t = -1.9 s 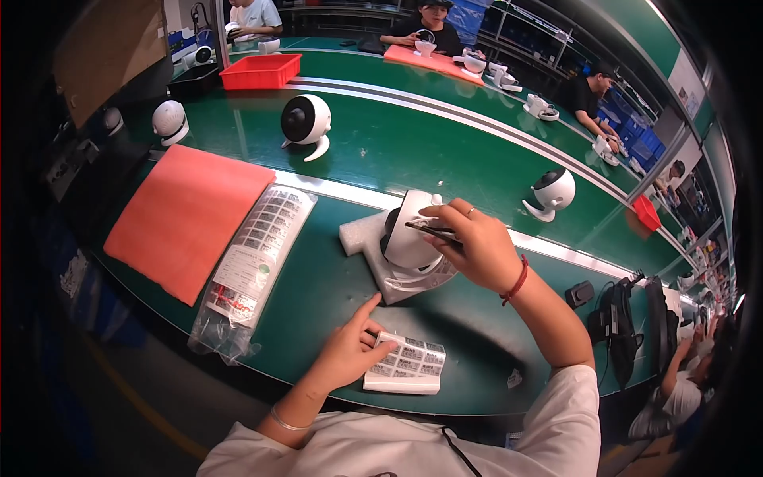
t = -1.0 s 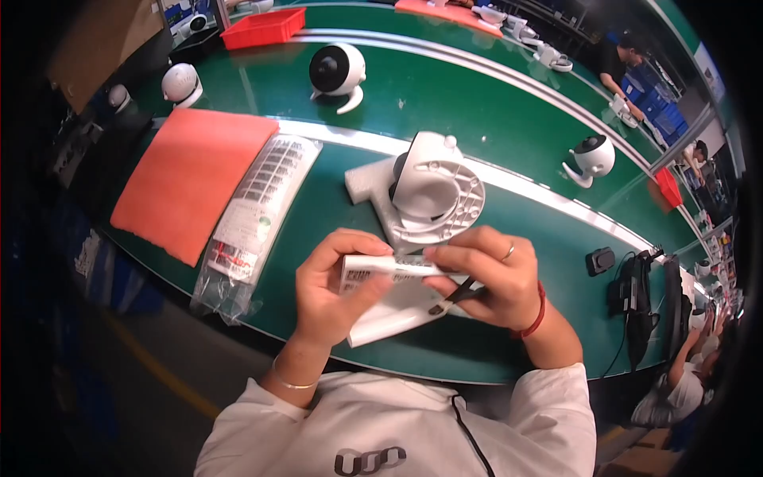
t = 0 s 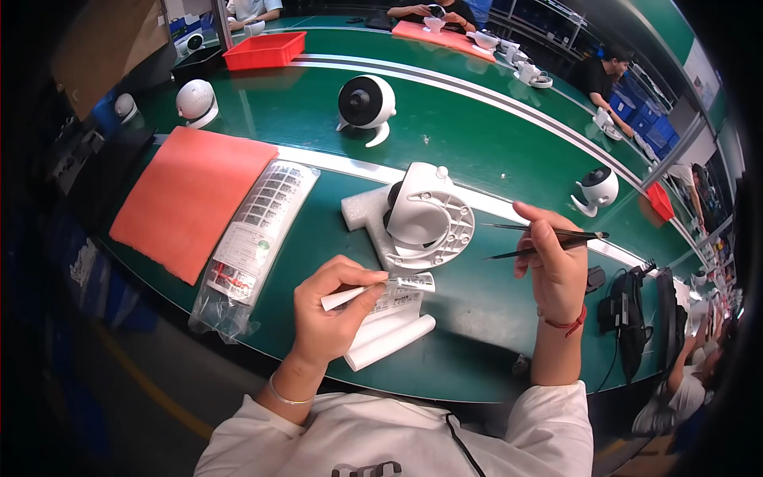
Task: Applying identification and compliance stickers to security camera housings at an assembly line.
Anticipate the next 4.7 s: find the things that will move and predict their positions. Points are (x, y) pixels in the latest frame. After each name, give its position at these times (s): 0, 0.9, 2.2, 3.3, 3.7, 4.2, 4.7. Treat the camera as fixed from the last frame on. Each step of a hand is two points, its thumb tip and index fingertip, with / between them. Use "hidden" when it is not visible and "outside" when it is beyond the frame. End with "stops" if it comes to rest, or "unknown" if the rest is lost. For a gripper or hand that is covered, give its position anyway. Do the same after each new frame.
black tweezers: (551, 240) (535, 255) (460, 319) (477, 281) (532, 273) (450, 141) (447, 173)
curled sheet of label stickers: (389, 315) (388, 309) (383, 353) (384, 357) stops
white dome security camera: (427, 217) (427, 217) (427, 217) (427, 217) (427, 217) (430, 114) (459, 118)
left hand: (380, 290)/(380, 278) (383, 279)/(380, 271) (381, 337)/(374, 301) (382, 343)/(379, 311) (383, 343)/(379, 311) (385, 348)/(384, 318) (383, 345)/(382, 320)
right hand: (535, 222)/(513, 212) (494, 271)/(503, 229) (457, 320)/(449, 298) (444, 283)/(445, 269) (489, 255)/(488, 227) (442, 151)/(454, 146) (452, 174)/(453, 166)

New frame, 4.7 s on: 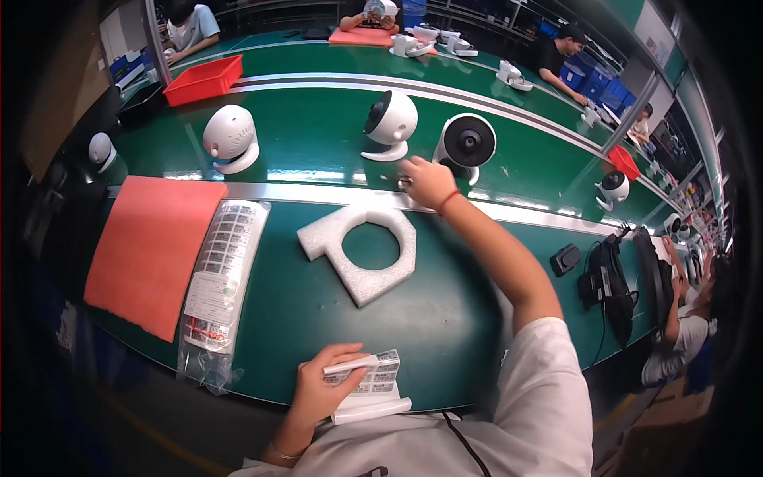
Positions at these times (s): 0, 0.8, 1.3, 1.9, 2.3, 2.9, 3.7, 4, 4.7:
black tweezers: (403, 180) (497, 194) (434, 243) (433, 354) (432, 353) (483, 319) (455, 339) (428, 336) (402, 320)
curled sheet of label stickers: (370, 385) (370, 382) (364, 369) (359, 362) (359, 364) (361, 358) (358, 360) (353, 364) (352, 369)
white dome security camera: (466, 144) (492, 154) (392, 212) (377, 235) stops
left hand: (365, 370)/(360, 347) (366, 368)/(360, 348) (358, 360)/(338, 325) (352, 346)/(345, 339) (348, 352)/(342, 347) (347, 346)/(338, 334) (349, 350)/(340, 332) (347, 355)/(342, 334) (339, 360)/(335, 339)
right hand: (408, 181)/(407, 171) (508, 188)/(503, 183) (441, 229)/(434, 214) (385, 352)/(384, 328) (385, 350)/(380, 335) (437, 315)/(411, 291) (408, 358)/(411, 332) (402, 339)/(410, 321) (378, 311)/(386, 298)

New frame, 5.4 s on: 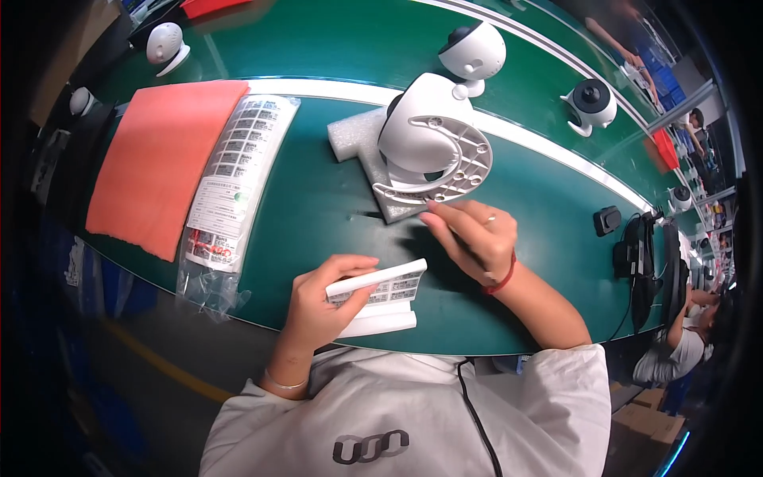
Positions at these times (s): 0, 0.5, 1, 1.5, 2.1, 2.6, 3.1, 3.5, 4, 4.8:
black tweezers: (459, 236) (582, 170) (431, 57) (425, 77) (525, 105) (561, 121) (477, 174) (520, 277) (496, 270) (509, 283)
curled sheet of label stickers: (380, 297) (388, 301) (407, 315) (395, 310) (390, 307) (388, 294) (379, 297) (433, 276) (415, 285) (412, 240)
white dome security camera: (432, 138) (432, 138) (426, 22) (441, 19) (513, 34) stops
white dome security camera: (472, 55) (472, 55) (472, 55) (472, 55) (551, 75) (532, 79) (426, 147) stops
left hand: (373, 284)/(371, 262) (380, 289)/(375, 269) (400, 300)/(400, 281) (389, 297)/(386, 282) (378, 294)/(373, 278) (374, 283)/(360, 253) (362, 275)/(357, 258) (414, 243)/(391, 242) (415, 267)/(405, 237) (388, 240)/(390, 215)
right hand: (428, 219)/(436, 208) (530, 144)/(516, 142) (437, 71)/(449, 70) (418, 86)/(431, 73) (536, 114)/(530, 98) (525, 123)/(540, 104) (450, 188)/(462, 152) (471, 261)/(481, 211) (467, 259)/(481, 252) (468, 292)/(478, 256)

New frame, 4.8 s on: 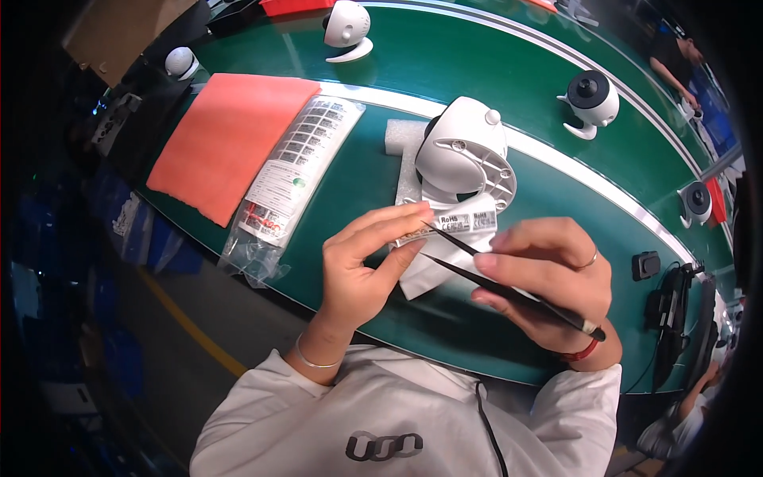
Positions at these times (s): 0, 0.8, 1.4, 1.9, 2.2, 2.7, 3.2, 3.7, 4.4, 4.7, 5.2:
black tweezers: (515, 290) (490, 301) (468, 274) (468, 268) (498, 258) (534, 185) (551, 138) (560, 108) (504, 95) (500, 93) (577, 124)
curled sheet of label stickers: (441, 242) (417, 303) (423, 321) (425, 320) (424, 322) (429, 319) (425, 320) (429, 315) stops
white dome security camera: (465, 157) (465, 157) (465, 157) (465, 157) (465, 157) (465, 157) (423, 144) (589, 91) (581, 86) stops
white dome security camera: (347, 29) (347, 29) (347, 29) (347, 29) (347, 29) (347, 29) (347, 29) (347, 29) (465, 42) (478, 45) (432, 70)
left hand: (420, 239)/(424, 215) (398, 284)/(392, 243) (409, 300)/(415, 277) (411, 302)/(416, 282) (411, 303)/(416, 283) (415, 302)/(418, 285) (419, 304)/(421, 282) (412, 298)/(413, 281) (432, 294)/(436, 274) (425, 295)/(428, 276) (422, 299)/(423, 269)
right hand: (477, 294)/(488, 255) (484, 302)/(481, 282) (466, 271)/(460, 250) (465, 265)/(460, 247) (474, 254)/(478, 239) (493, 271)/(493, 262) (510, 169)/(526, 150) (562, 127)/(569, 127) (521, 108)/(508, 79) (522, 101)/(511, 89) (553, 137)/(569, 131)

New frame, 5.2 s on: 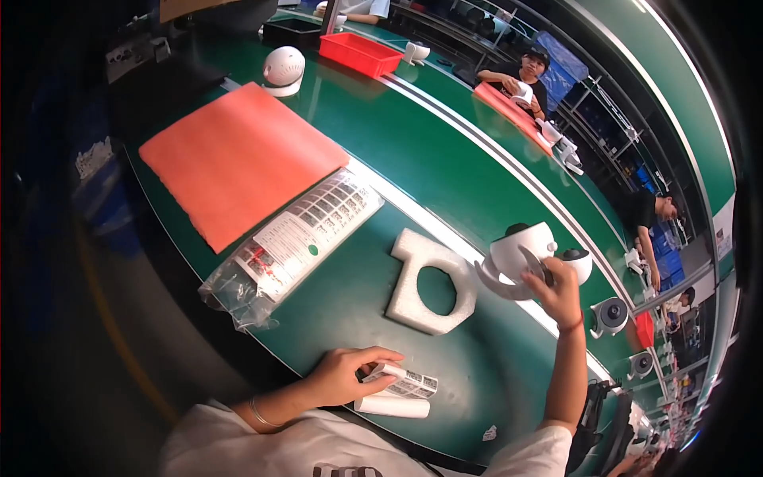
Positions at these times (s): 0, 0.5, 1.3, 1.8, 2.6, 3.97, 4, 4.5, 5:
black tweezers: (544, 272) (494, 299) (502, 297) (473, 365) (567, 340) (529, 362) (526, 364) (512, 370) (458, 387)
curled sheet of label stickers: (397, 390) (400, 388) (405, 361) (417, 357) (418, 366) (440, 326) (439, 330) (434, 338) (380, 381)
white dome security camera: (519, 258) (472, 286) (464, 284) (475, 285) stops
left hand: (391, 380)/(398, 356) (388, 377)/(392, 333) (392, 341)/(387, 286) (422, 349)/(428, 322) (422, 349)/(420, 343) (443, 314)/(443, 294) (444, 315)/(444, 293) (430, 333)/(446, 297) (375, 367)/(380, 325)
right hand: (523, 277)/(536, 275) (475, 313)/(486, 301) (475, 297)/(481, 284) (449, 350)/(457, 343) (552, 324)/(525, 340) (494, 355)/(516, 341) (493, 355)/(514, 343) (490, 363)/(500, 358) (453, 382)/(455, 366)

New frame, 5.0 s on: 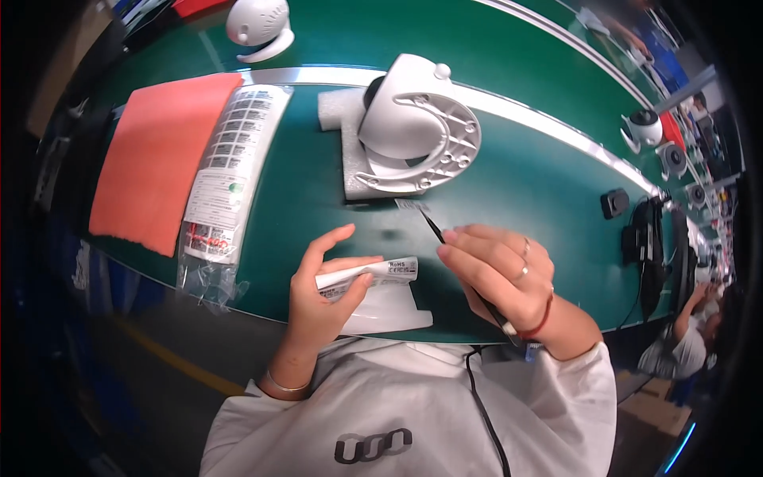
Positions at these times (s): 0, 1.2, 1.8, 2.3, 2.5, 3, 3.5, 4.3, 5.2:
black tweezers: (470, 274) (471, 214) (449, 234) (461, 115) (527, 54) (491, 63) (417, 57) (500, 132) (502, 286)
curled sheet of label stickers: (381, 292) (384, 300) (388, 299) (385, 301) (388, 301) (389, 299) (390, 298) (402, 268) (389, 289)
white dome security camera: (417, 124) (417, 124) (417, 124) (359, 131) (422, 34) (522, 33) (551, 19) stops
white dome security camera: (259, 26) (259, 26) (259, 26) (259, 26) (259, 26) (259, 26) outside (392, 129) (432, 123)
left hand: (369, 277)/(349, 226) (377, 284)/(368, 247) (380, 282)/(373, 246) stops
right hand: (463, 268)/(453, 246) (436, 217)/(438, 201) (443, 224)/(440, 212) (444, 136)/(458, 118) (483, 68)/(502, 65) (488, 70)/(498, 66) (425, 59)/(424, 42) (465, 152)/(470, 133) (435, 252)/(446, 243)

